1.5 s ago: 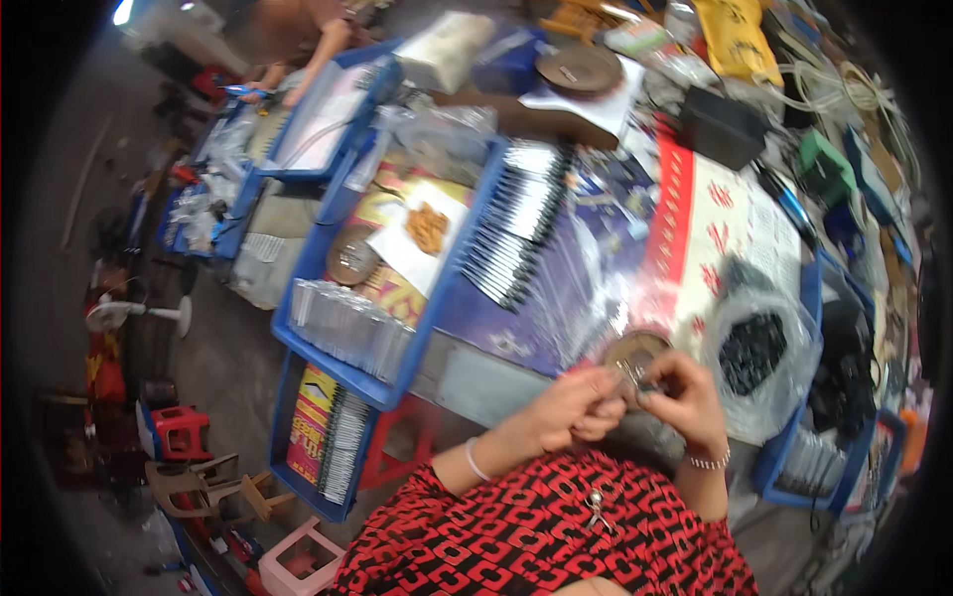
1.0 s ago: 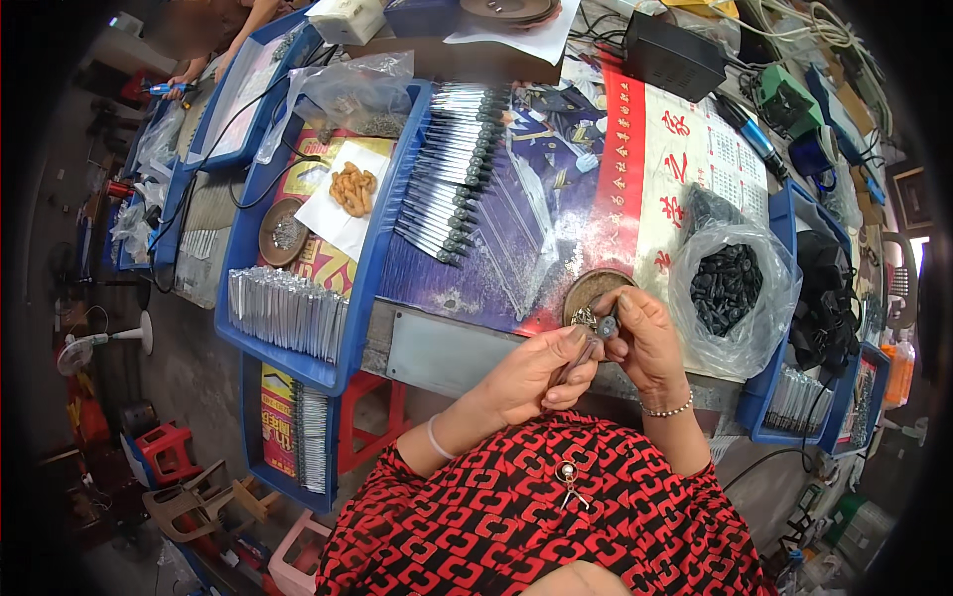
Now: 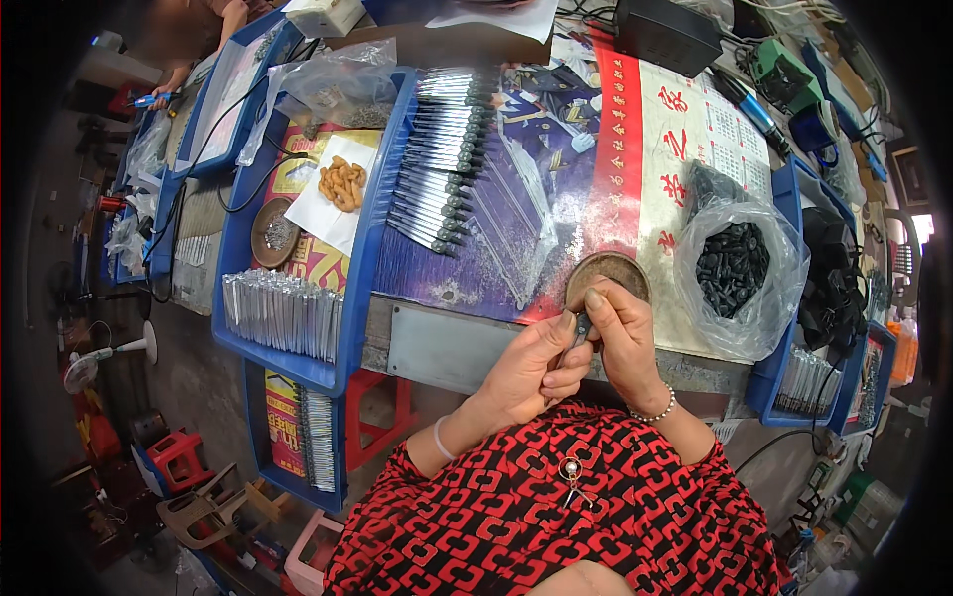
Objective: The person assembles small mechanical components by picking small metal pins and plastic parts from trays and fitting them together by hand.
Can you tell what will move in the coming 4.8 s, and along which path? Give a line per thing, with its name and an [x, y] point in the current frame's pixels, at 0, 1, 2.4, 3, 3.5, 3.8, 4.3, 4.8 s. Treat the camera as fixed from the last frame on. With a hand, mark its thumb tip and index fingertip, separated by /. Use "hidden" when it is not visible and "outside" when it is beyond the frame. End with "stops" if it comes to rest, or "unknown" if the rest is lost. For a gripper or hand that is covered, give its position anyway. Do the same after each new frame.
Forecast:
silver metal compass legs: [570, 346] [571, 345] [535, 337] [556, 333] [569, 333] [573, 338] [583, 344] [541, 337]
black plastic compass head: [582, 322] [580, 318] [542, 309] [569, 307] [580, 301] [584, 314] [597, 322] [550, 311]
left hand: [563, 311]/[588, 332] [563, 309]/[588, 330] [524, 301]/[552, 317] [550, 300]/[572, 315] [558, 306]/[575, 318] [565, 312]/[581, 322] [576, 327]/[602, 328] [533, 305]/[560, 320]
right hand: [593, 295]/[577, 310] [591, 288]/[574, 300] [602, 292]/[611, 286] [596, 320]/[602, 312] [587, 315]/[594, 311] [587, 328]/[592, 318] [600, 324]/[594, 315] [626, 300]/[624, 291]

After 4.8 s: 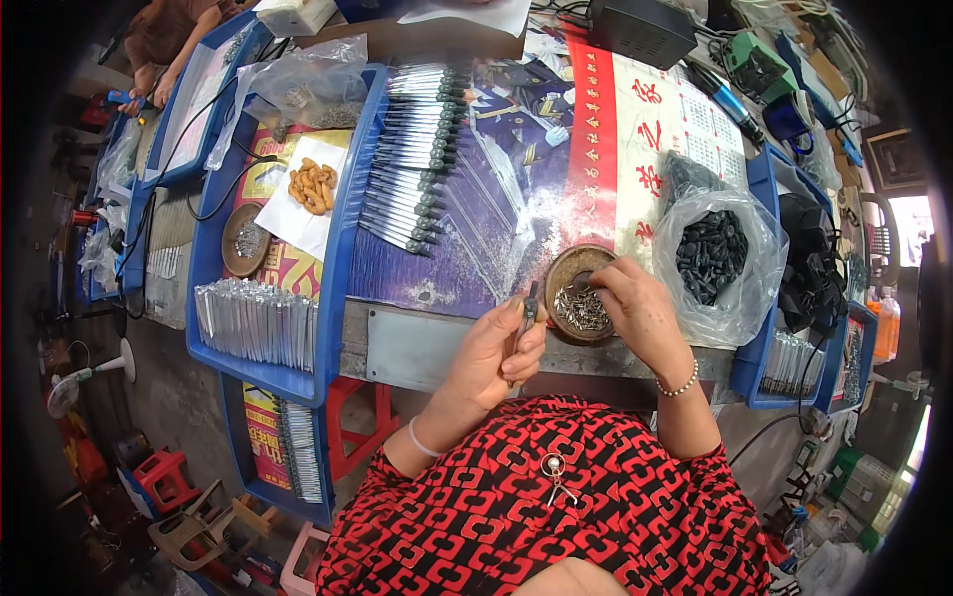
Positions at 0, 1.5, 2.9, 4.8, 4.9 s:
silver metal compass legs: [523, 334] [536, 332] [545, 344] [463, 203] [464, 201]
black plastic compass head: [530, 307] [547, 304] [556, 311] [498, 206] [498, 202]
left hand: [512, 301]/[541, 315] [528, 298]/[556, 303] [536, 307]/[557, 319] [404, 302]/[379, 264] [400, 306]/[377, 270]
right hand: [606, 291]/[603, 283] [568, 308]/[570, 300] [559, 316]/[553, 305] [502, 220]/[504, 205] [497, 209]/[499, 194]

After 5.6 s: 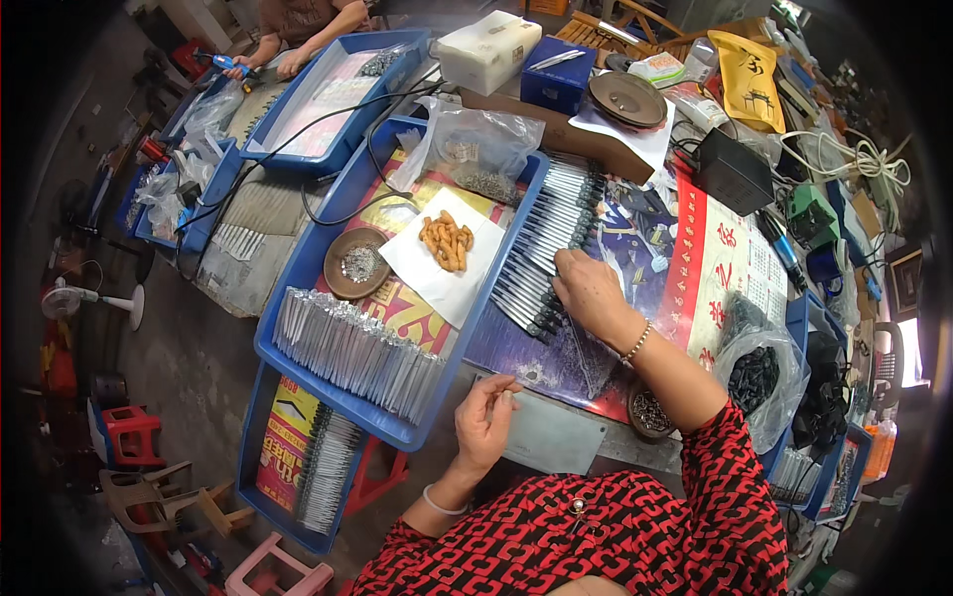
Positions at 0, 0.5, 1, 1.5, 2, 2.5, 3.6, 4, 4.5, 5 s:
silver metal compass leg: hidden hidden hidden hidden hidden [337, 347] [640, 433] [658, 435] [614, 430] [613, 422]
silver metal compass leg: hidden hidden hidden hidden hidden hidden hidden [761, 442] [652, 448] [641, 440]
left hand: [506, 395]/[508, 379] [507, 396]/[508, 380] [513, 409]/[521, 397] [387, 363]/[391, 337] [373, 356]/[375, 337] [340, 352]/[336, 327] [640, 436]/[653, 422] [657, 445]/[669, 429] [620, 416]/[622, 409] [615, 412]/[616, 404]
right hand: [562, 279]/[567, 270] [603, 321]/[612, 310] [613, 396]/[622, 399] [594, 429]/[600, 419] [576, 452]/[574, 437] [749, 419]/[750, 412] [777, 463]/[782, 456] [778, 434]/[799, 408] [660, 438]/[660, 415] [651, 427]/[649, 404]

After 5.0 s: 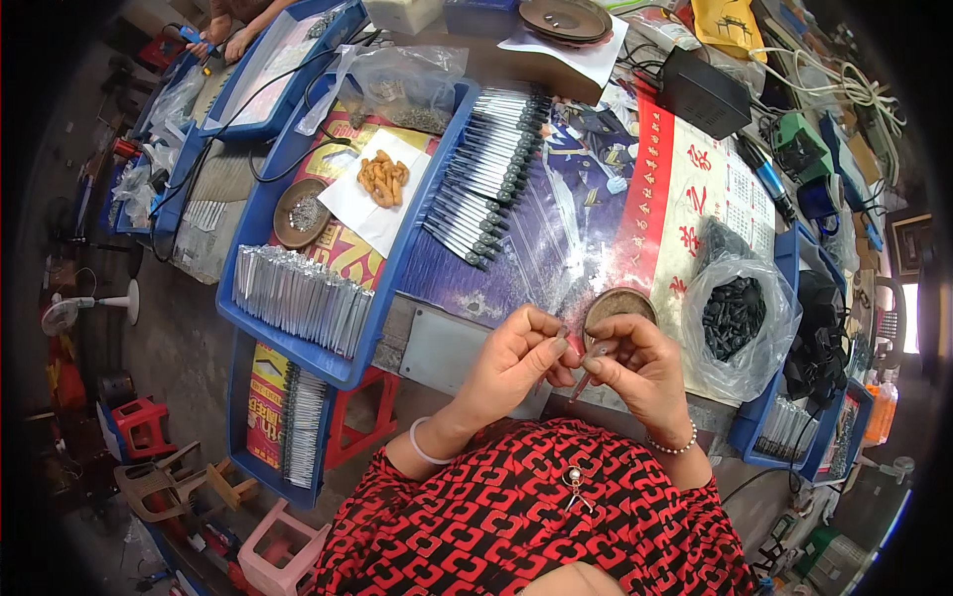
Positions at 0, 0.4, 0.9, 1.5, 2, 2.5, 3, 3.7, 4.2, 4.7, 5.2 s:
silver metal compass leg: [554, 355] [566, 347] [585, 352] [587, 355] [591, 355] [594, 354] [593, 373] [564, 361] [577, 361] stops
silver metal compass leg: [585, 375] [579, 371] [595, 350] [596, 353] [599, 351] [600, 350] [597, 374] [568, 363] [581, 362] stops
black plastic compass head: hidden hidden hidden hidden hidden hidden hidden hidden [723, 315] [640, 326] [613, 327]
left hand: [555, 343]/[559, 334] [565, 349]/[566, 344] [581, 363]/[579, 356] [585, 368]/[579, 361] [587, 365]/[581, 362] [589, 365]/[587, 365] [591, 345]/[603, 373] [566, 328]/[579, 355] [578, 332]/[590, 356] stops
right hand: [595, 361]/[594, 334] [587, 351]/[598, 340] [591, 357]/[596, 341] [592, 359]/[596, 354] [598, 358]/[598, 354] [603, 353]/[604, 354] [624, 362]/[622, 354] [711, 323]/[719, 319] [721, 320]/[724, 313] [638, 332]/[639, 307] [628, 314]/[621, 317]

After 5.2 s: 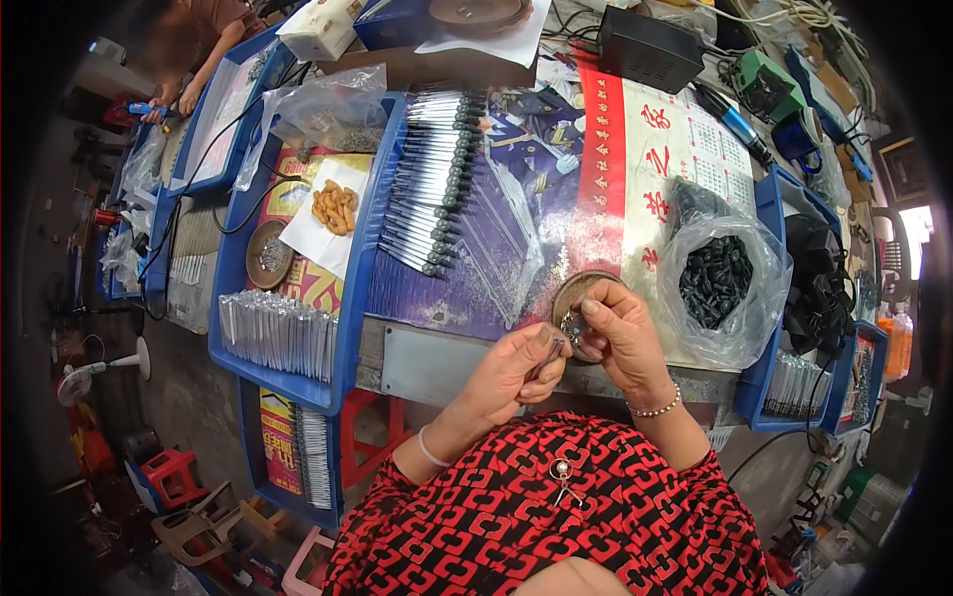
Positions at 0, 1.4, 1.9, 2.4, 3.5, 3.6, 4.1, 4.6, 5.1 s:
silver metal compass leg: [545, 358] [550, 364] [551, 359] [552, 354] [519, 349] [521, 343] [524, 348] [530, 347] [538, 346]
silver metal compass leg: [549, 359] [553, 364] [554, 359] [555, 354] [522, 349] [523, 343] [526, 348] [532, 347] [541, 346]
black plastic compass head: [576, 317] [559, 340] [554, 335] [561, 329] [524, 321] [527, 317] [534, 320] [539, 317] [547, 320]
small metal pin: hidden hidden hidden hidden hidden [577, 313] [542, 327] [546, 322] [551, 325]
right hand: [590, 302]/[585, 306] [567, 315]/[564, 322] [558, 309]/[558, 318] [568, 302]/[565, 310] [586, 313]/[591, 303] [590, 315]/[592, 304] [556, 330]/[546, 315] [554, 324]/[552, 310] [563, 329]/[564, 306]

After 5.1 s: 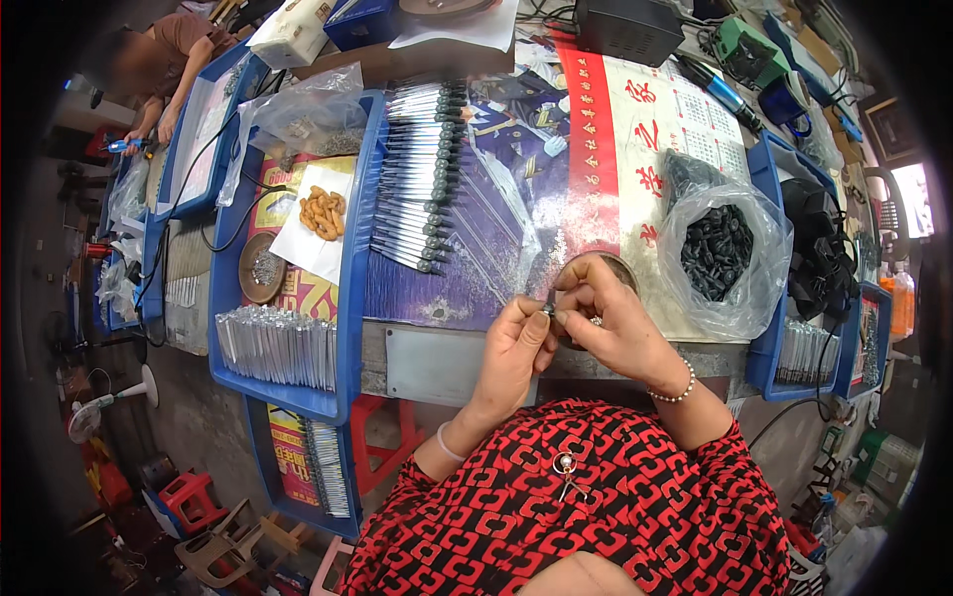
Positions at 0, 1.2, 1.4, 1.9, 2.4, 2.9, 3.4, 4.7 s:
silver metal compass leg: [542, 334] [553, 337] [554, 337] [570, 346] [572, 341] [578, 345] [542, 333] [537, 337]
silver metal compass leg: [545, 334] [556, 336] [557, 337] [573, 345] [575, 341] [582, 345] [545, 333] [540, 337]
black plastic compass head: [549, 307] [559, 312] [557, 315] [579, 322] [586, 314] [595, 329] [546, 309] [543, 309]
left hand: [539, 313]/[547, 318] [549, 318]/[560, 327] [548, 317]/[559, 327] [561, 322]/[583, 333] [567, 317]/[596, 322] [577, 330]/[605, 324] [530, 308]/[557, 319] [522, 305]/[554, 318]
right hand: [567, 314]/[565, 290] [571, 327]/[574, 296] [573, 328]/[574, 296] [583, 337]/[573, 311] [583, 333]/[576, 313] [589, 341]/[587, 333] [626, 300]/[623, 294] [599, 309]/[603, 302]

